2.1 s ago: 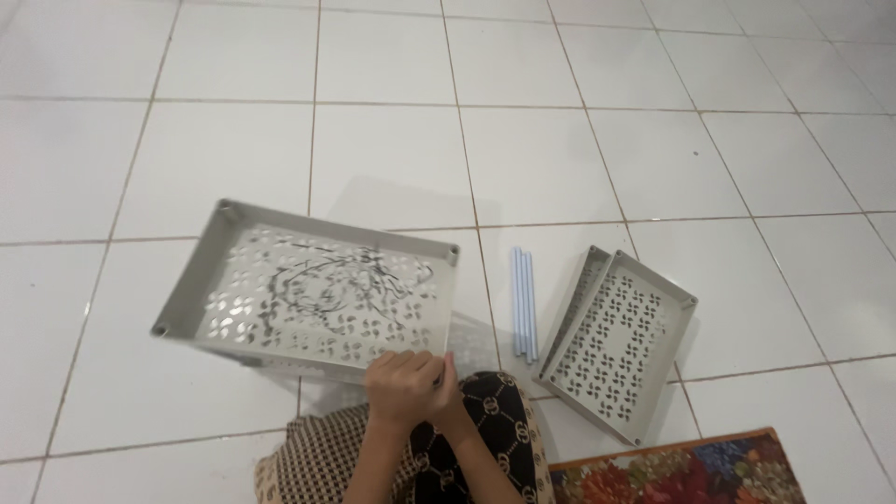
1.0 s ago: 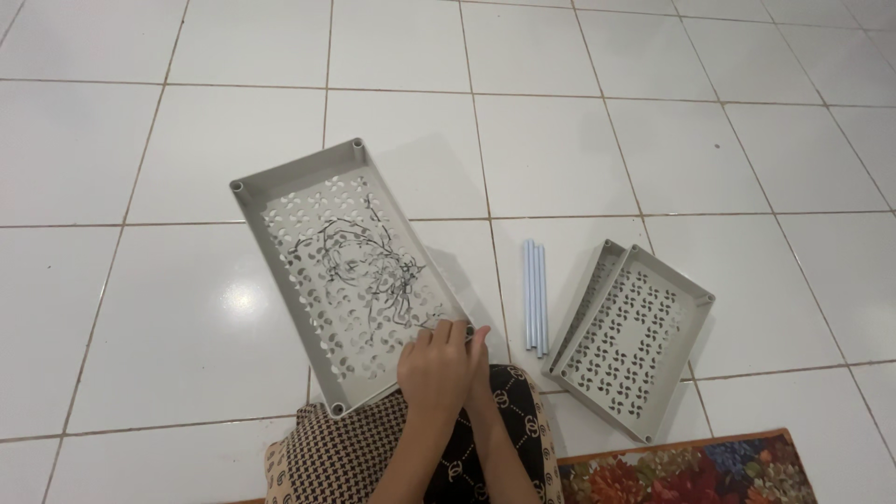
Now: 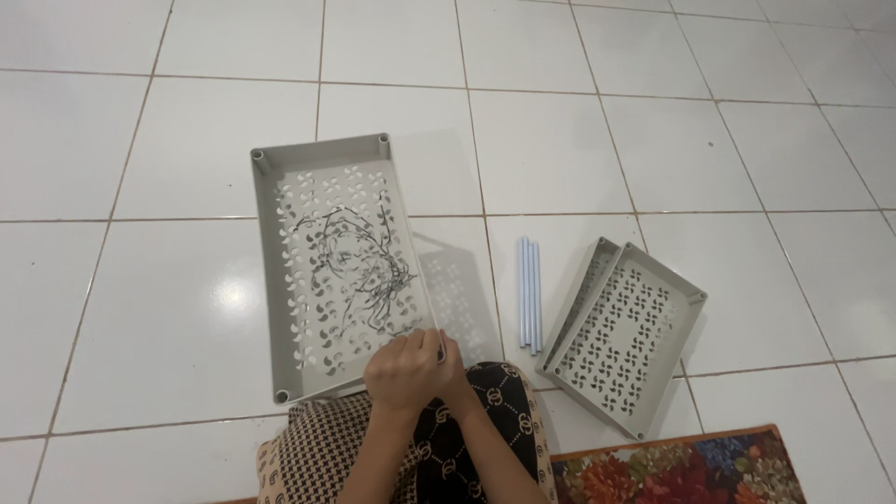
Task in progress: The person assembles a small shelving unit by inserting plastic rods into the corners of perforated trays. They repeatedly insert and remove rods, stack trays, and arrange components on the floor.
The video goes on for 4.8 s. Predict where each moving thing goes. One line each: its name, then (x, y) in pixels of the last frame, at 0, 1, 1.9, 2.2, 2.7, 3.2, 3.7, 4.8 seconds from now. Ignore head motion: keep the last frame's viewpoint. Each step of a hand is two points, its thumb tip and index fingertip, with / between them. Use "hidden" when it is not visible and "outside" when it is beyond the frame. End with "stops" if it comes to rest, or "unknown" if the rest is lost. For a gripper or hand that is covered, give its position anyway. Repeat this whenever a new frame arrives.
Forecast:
gray perforated tray with black scribbles: (340, 266) (365, 268) (323, 299) (320, 308) (313, 288) (355, 254) stops
plain gray perforated tray: hidden (409, 330) (326, 378) (328, 385) (310, 362) hidden hidden hidden
left hand: (436, 330)/(423, 356) (307, 387)/(335, 348) (481, 339)/(458, 346) (471, 331)/(454, 351) (452, 354)/(435, 363) (387, 372)/(390, 366) (462, 343)/(438, 341) (403, 366)/(387, 322)
right hand: (430, 338)/(414, 346) (485, 299)/(501, 274) (459, 345)/(442, 345) (461, 350)/(442, 352) (457, 365)/(441, 347) (480, 322)/(487, 289) (456, 339)/(438, 334) (453, 322)/(440, 317)

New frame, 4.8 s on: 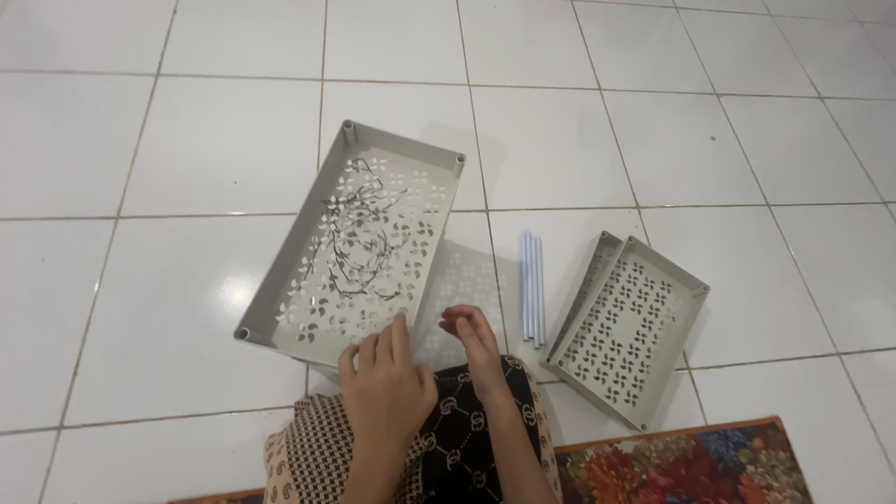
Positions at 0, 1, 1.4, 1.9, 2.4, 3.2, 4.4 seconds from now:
gray perforated tray with black scribbles: (360, 252) (366, 266) (336, 275) (325, 281) (324, 278) (342, 272) (355, 264)
left hand: (412, 362)/(396, 318) (432, 340)/(409, 317) (492, 344)/(464, 338) (478, 340)/(469, 339) (459, 359)/(453, 350) (471, 323)/(450, 324) (442, 305)/(429, 335)
right hand: (461, 318)/(447, 313) (504, 317)/(486, 313) (447, 348)/(442, 346) (461, 350)/(444, 343) (432, 364)/(438, 353) (454, 323)/(449, 310) (496, 348)/(472, 350)

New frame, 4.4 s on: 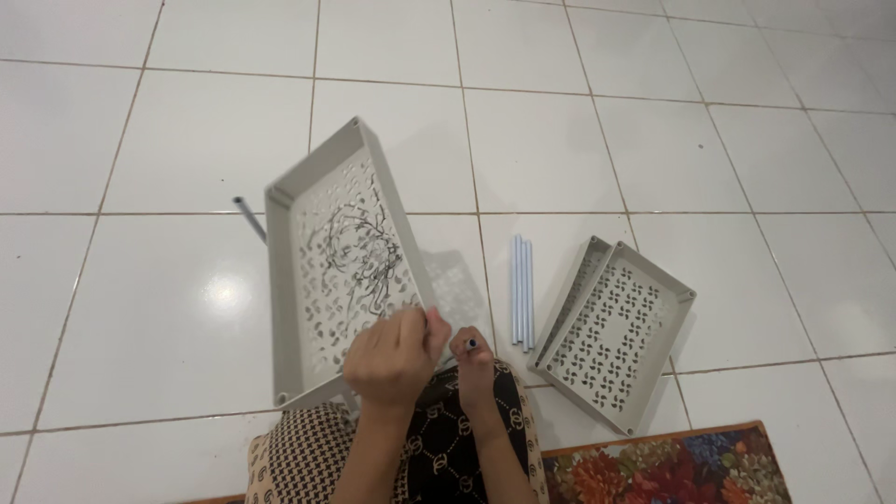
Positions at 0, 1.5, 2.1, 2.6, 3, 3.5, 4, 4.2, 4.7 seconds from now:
gray perforated tray with black scribbles: (343, 266) (636, 337) stops
plain gray perforated tray: hidden (384, 318) (384, 318) (365, 315) (361, 267) (364, 262) (364, 265) (363, 265) (369, 272)
light blue plastic rod: hidden hidden hidden hidden (377, 347) (377, 330) (382, 331) (384, 332) (475, 270)
light blue plastic rod: (472, 344) (447, 265) stops
left hand: (429, 307)/(416, 337) (574, 399)/(581, 390) (540, 376)/(531, 353) (368, 406)/(360, 376) (367, 336)/(359, 309) (383, 347)/(381, 334) (385, 342)/(373, 330) (386, 348)/(376, 339) (382, 357)/(381, 350)
right hand: (484, 350)/(460, 352) (615, 386)/(627, 381) (601, 373)/(612, 362) (433, 364)/(447, 323) (377, 364)/(381, 330) (367, 316)/(369, 341) (370, 331)/(377, 349) (371, 339)/(376, 351) (492, 297)/(486, 298)

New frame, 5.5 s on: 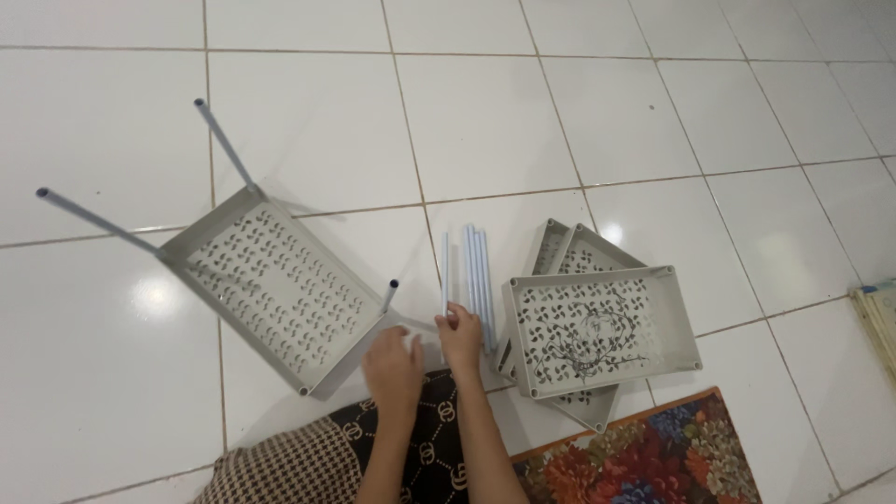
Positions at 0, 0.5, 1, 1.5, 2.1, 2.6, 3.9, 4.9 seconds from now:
plain gray perforated tray: (276, 287) (276, 287) (287, 296) (286, 296) (285, 295) (285, 295) (282, 318) (259, 353)
light blue plastic rod: (389, 297) (389, 297) (389, 297) (389, 332) (424, 264) (438, 272) (452, 281) (452, 281)
light blue plastic rod: (225, 144) (225, 144) (225, 144) (225, 144) (225, 144) (225, 144) (404, 281) (378, 367)
left hand: (418, 337)/(403, 331) (393, 326)/(377, 306) (386, 331)/(378, 316) (377, 350)/(372, 340) (415, 326)/(400, 298) (392, 318)/(383, 282) (302, 367)/(303, 352) (371, 366)/(371, 364)
right hand: (437, 314)/(449, 301) (437, 303)/(449, 291) (397, 331)/(400, 295) (367, 313)/(374, 346) (426, 290)/(429, 277) (436, 305)/(446, 292) (379, 280)/(384, 272) (352, 348)/(359, 371)

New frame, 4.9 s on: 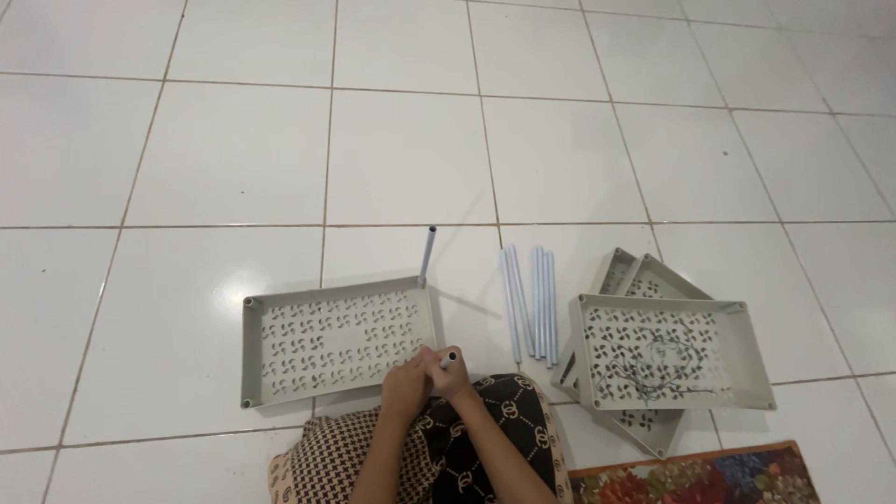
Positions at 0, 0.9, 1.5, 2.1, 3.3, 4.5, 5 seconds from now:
plain gray perforated tray: (340, 340) (347, 324) (341, 334) (365, 291) (381, 285) (376, 288) (413, 279)
light blue plastic rod: (447, 361) (508, 249) (497, 289) (505, 295) stops
light blue plastic rod: (427, 255) (427, 255) (427, 255) (427, 255) (512, 299) (503, 296) (498, 299)
left hand: (433, 367)/(433, 366) (450, 366)/(445, 330) (453, 333)/(448, 299) (431, 350)/(431, 334) (445, 349)/(431, 326) (430, 350)/(423, 313) (419, 370)/(431, 331)
right hand: (420, 346)/(423, 369) (495, 271)/(491, 263) (497, 313)/(501, 300) (447, 310)/(472, 282) (467, 296)/(474, 325) (493, 319)/(503, 310) (493, 318)/(506, 309)

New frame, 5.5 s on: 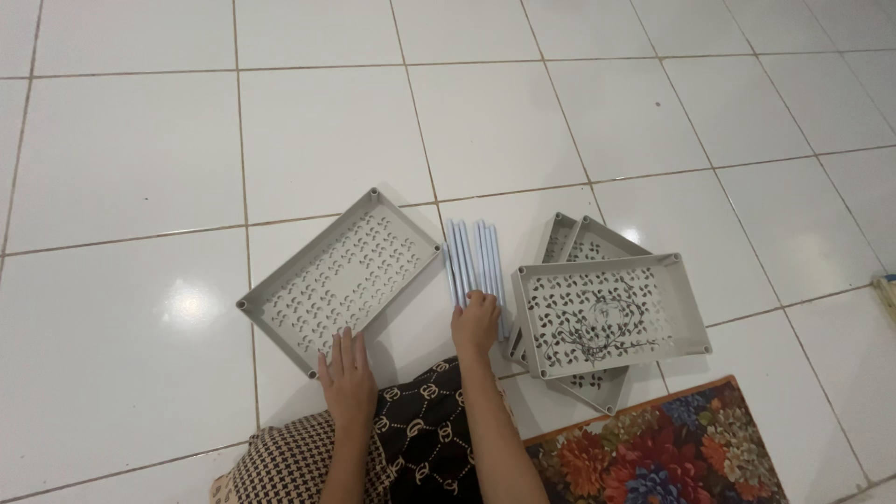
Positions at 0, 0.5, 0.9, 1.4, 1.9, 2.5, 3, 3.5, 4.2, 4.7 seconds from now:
gray perforated tray with black scribbles: (609, 315) (609, 315) (610, 312) (387, 244) (338, 269) (342, 281) (344, 274) stops
plain gray perforated tray: (340, 280) (342, 275) (338, 278) (226, 297) (162, 334) stops
light blue plastic rod: (451, 286) (451, 286) (451, 286) (451, 286) (451, 286) (446, 286) (445, 282) (397, 321) (328, 335) (313, 332)
left hand: (353, 363)/(355, 331) (356, 361)/(351, 345) (348, 359)/(351, 327) (278, 367)/(271, 334) (302, 351)/(307, 307) (330, 363)/(336, 345) (326, 357)/(299, 326) (315, 346)/(310, 328) (317, 346)/(318, 331) (332, 351)/(319, 337)
right hand: (458, 307)/(471, 295) (480, 299)/(495, 282) (528, 314)/(530, 299) (382, 337)/(361, 329) (345, 349)/(337, 345) (445, 304)/(450, 293) (448, 307)/(452, 290) (396, 317)/(395, 299) (320, 350)/(318, 341) (315, 346)/(310, 339)

